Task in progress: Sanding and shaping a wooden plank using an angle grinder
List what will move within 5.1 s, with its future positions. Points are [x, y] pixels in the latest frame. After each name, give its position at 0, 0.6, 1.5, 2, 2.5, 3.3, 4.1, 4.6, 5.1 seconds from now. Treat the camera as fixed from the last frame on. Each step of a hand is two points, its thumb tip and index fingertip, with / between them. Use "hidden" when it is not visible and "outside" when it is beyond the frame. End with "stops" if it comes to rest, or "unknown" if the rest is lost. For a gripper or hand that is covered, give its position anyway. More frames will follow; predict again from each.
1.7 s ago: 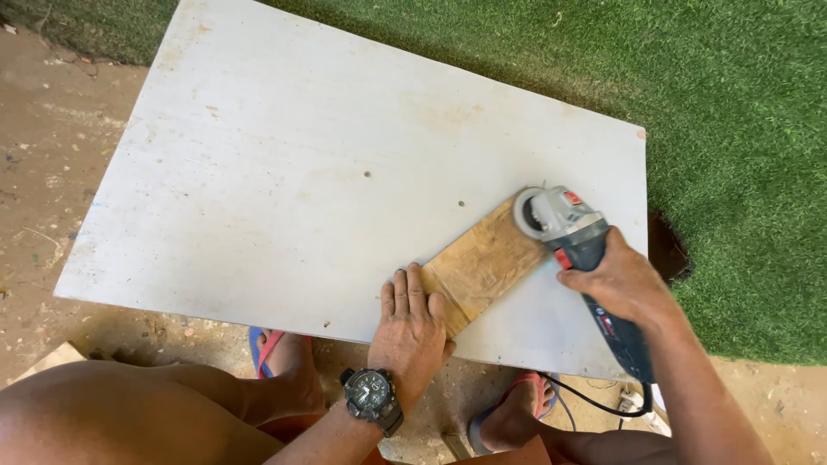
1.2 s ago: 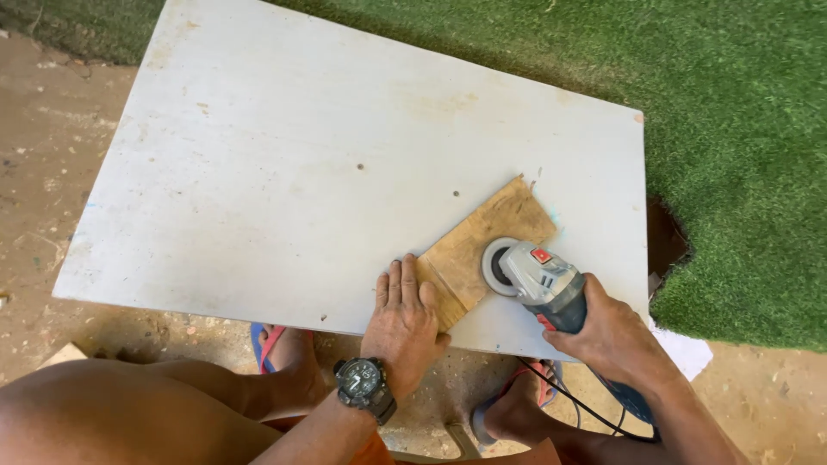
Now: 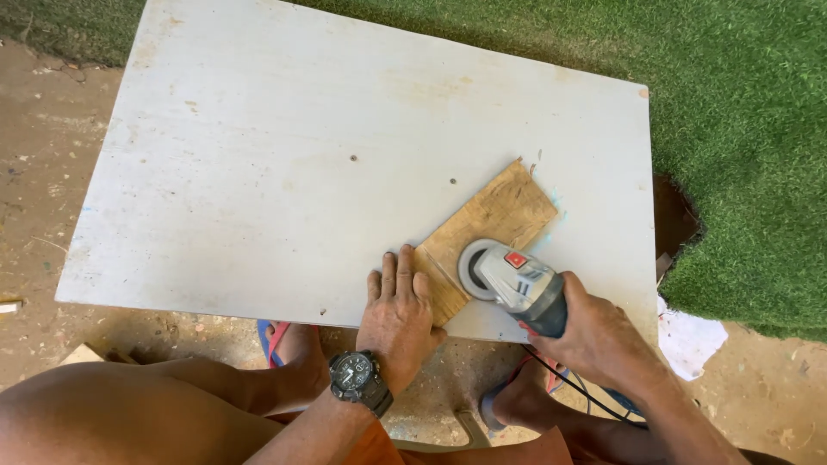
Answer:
blue and silver angle grinder: [549, 310] [567, 286] [534, 250] [516, 249] [572, 220] [561, 265] [579, 280] [552, 301] [592, 264]
short wooden plank: [479, 242] [473, 240] [466, 248] [461, 253] [469, 246] stops
left hand: [439, 335]/[414, 282] [442, 334]/[411, 294] [436, 333]/[407, 289] [433, 332]/[407, 291] [438, 333]/[408, 296] [434, 334]/[399, 289] [429, 331]/[400, 290] stops
right hand: [532, 342]/[553, 288] [542, 321]/[571, 268] [512, 283]/[537, 227] [501, 286]/[525, 226] [543, 245]/[578, 197] [535, 294]/[567, 247] [556, 304]/[589, 261] [535, 335]/[559, 283] [566, 292]/[599, 239]

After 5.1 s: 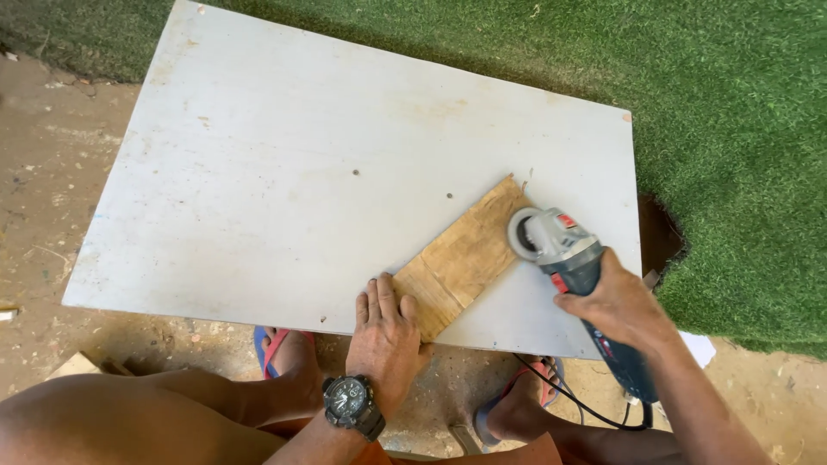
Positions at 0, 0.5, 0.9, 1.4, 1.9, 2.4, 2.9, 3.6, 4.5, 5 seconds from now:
blue and silver angle grinder: [583, 279] [634, 273] [673, 276] [606, 297] [575, 297] [579, 290] [595, 264] [610, 263] [549, 288] [544, 277]
short wooden plank: [461, 260] [473, 260] [455, 234] [464, 249] [474, 248] [471, 249] [468, 248] [469, 247] [460, 247] [459, 249]
left hand: [427, 347]/[401, 308] [433, 346]/[413, 299] [388, 274]/[402, 269] [406, 282]/[402, 265] [443, 331]/[405, 247] [434, 326]/[405, 255] [435, 327]/[410, 280] [435, 327]/[410, 280] [432, 323]/[412, 287] [431, 330]/[410, 289]
right hand: [557, 306]/[589, 254] [600, 286]/[632, 246] [635, 297]/[663, 239] [573, 319]/[603, 272] [554, 322]/[585, 287] [555, 316]/[590, 276] [566, 289]/[603, 252] [580, 283]/[624, 249] [528, 314]/[555, 271] [520, 296]/[550, 263]

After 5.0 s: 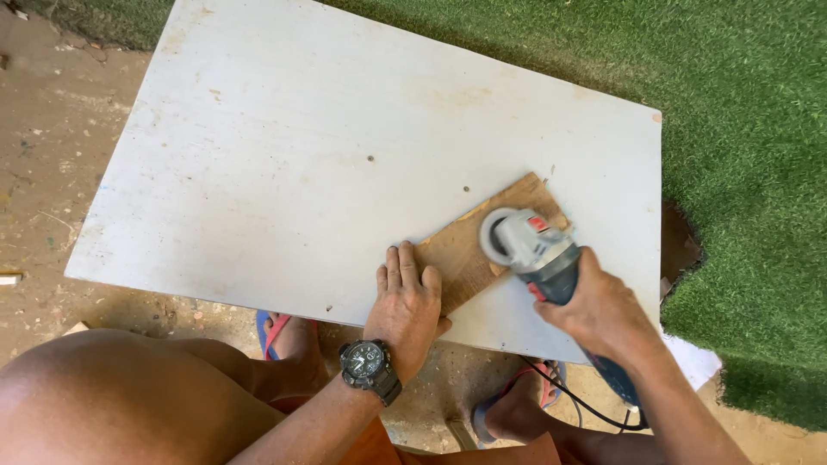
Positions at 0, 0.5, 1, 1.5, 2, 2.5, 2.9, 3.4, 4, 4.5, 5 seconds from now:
blue and silver angle grinder: [561, 284] [574, 266] [584, 246] [572, 241] [558, 248] [537, 259] [583, 233] [590, 234] [605, 235] [583, 275] [578, 280]
left hand: [441, 329]/[423, 286] [442, 331]/[426, 287] [444, 329]/[428, 284] [444, 330]/[428, 285] [444, 330]/[428, 283] [444, 329]/[427, 284] [446, 328]/[429, 286] [450, 324]/[429, 287] [448, 322]/[428, 286] [426, 313]/[425, 275] [425, 311]/[421, 274]
right hand: [536, 302]/[568, 270] [544, 288]/[578, 259] [553, 267]/[589, 240] [539, 264]/[576, 234] [529, 267]/[563, 236] [511, 280]/[542, 248] [553, 249]/[587, 223] [559, 257]/[593, 212] [571, 250]/[609, 217] [555, 296]/[588, 255] [549, 303]/[580, 256]

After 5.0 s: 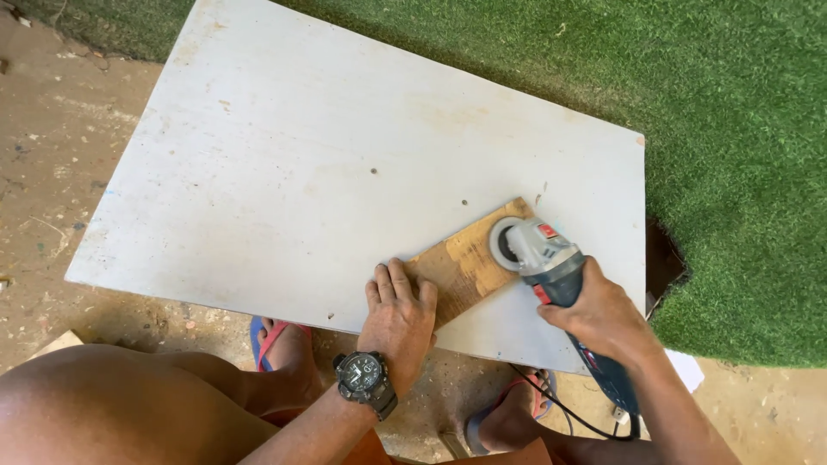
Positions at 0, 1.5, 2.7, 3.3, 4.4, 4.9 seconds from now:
blue and silver angle grinder: [567, 289] [588, 247] [589, 288] [614, 291] [568, 290] [555, 285]
left hand: [419, 322]/[415, 284] [420, 325]/[416, 286] [427, 327]/[414, 287] [418, 313]/[414, 293] [419, 325]/[413, 304] [418, 329]/[409, 304]
right hand: [540, 313]/[569, 266] [561, 263]/[594, 229] [560, 310]/[594, 262] [579, 309]/[615, 268] [542, 315]/[576, 271] [529, 312]/[561, 266]

